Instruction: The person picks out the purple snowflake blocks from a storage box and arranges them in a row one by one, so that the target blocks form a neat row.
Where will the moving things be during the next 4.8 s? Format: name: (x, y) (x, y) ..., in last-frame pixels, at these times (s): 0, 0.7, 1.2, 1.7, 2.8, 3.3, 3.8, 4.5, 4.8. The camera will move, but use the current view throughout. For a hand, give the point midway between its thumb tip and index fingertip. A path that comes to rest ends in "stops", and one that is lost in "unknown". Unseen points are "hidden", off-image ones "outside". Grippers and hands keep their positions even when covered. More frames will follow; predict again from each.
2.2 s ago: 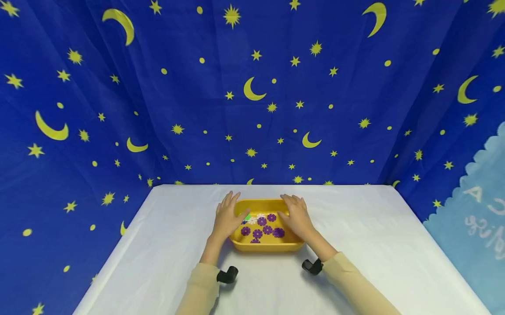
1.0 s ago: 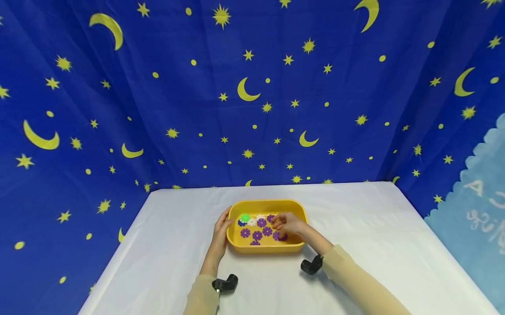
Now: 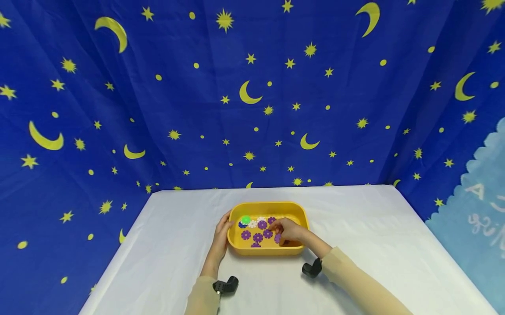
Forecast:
purple snowflake block: (281, 235) (279, 231) (280, 229) (286, 218) (314, 215) (315, 223) stops
right hand: (273, 237) (274, 230) (274, 220) (283, 209) (315, 207) (314, 215) (311, 215) (317, 212) (316, 209)

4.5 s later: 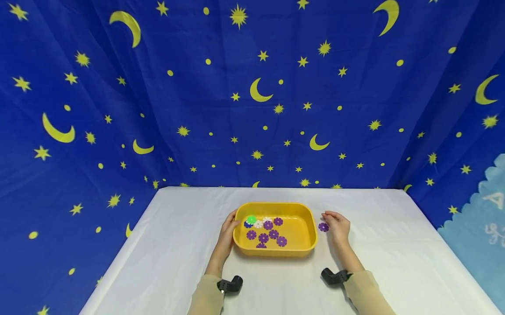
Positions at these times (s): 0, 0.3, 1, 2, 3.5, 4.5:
right hand: (324, 214) (323, 212) (310, 202) (278, 218) (270, 232) (272, 231)

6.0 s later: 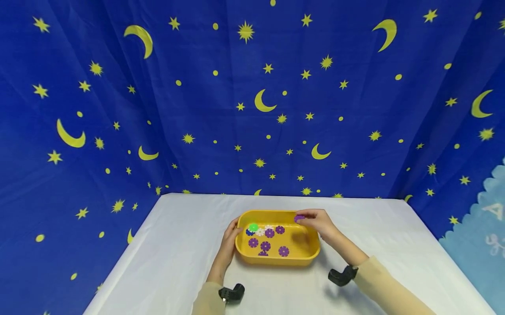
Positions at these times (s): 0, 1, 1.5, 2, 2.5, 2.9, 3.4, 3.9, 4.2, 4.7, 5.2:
purple snowflake block: (300, 218) (329, 223) (336, 235) stops
right hand: (296, 218) (325, 221) (332, 231) (334, 235) (338, 233) (337, 231) (323, 221) (306, 220) (296, 222) (286, 229) (282, 241)

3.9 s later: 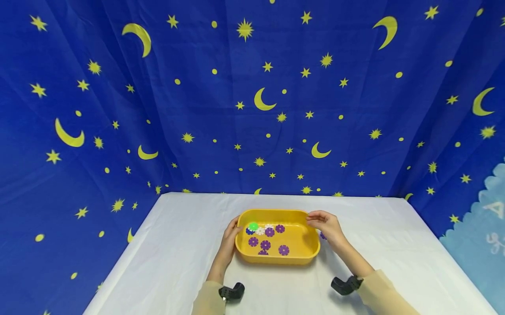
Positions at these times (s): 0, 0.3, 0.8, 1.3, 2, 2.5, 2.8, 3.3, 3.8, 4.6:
purple snowflake block: (284, 250) (284, 250) (284, 250) (284, 250) (284, 250) (282, 249) (281, 248) (281, 248) (280, 245) (281, 233)
right hand: (306, 219) (295, 221) (286, 228) (282, 240) (281, 247) (279, 247) (278, 249) (278, 250) (278, 248) (280, 234)

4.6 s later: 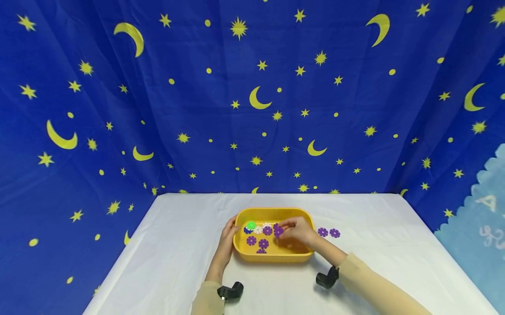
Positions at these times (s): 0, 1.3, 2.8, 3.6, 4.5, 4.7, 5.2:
purple snowflake block: (279, 231) (315, 218) (345, 230) stops
right hand: (278, 232) (315, 219) (346, 230) (351, 230) (338, 218) (332, 215) (313, 210)

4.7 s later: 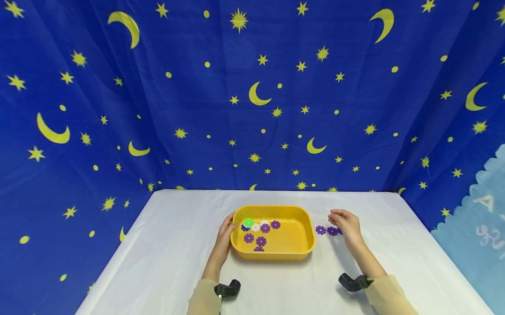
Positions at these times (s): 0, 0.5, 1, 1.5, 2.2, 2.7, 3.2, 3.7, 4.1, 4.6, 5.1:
right hand: (331, 213) (311, 208) (299, 205) (291, 205) (276, 211) (275, 220) (271, 227) (269, 229) (270, 228) (270, 224) (274, 217)

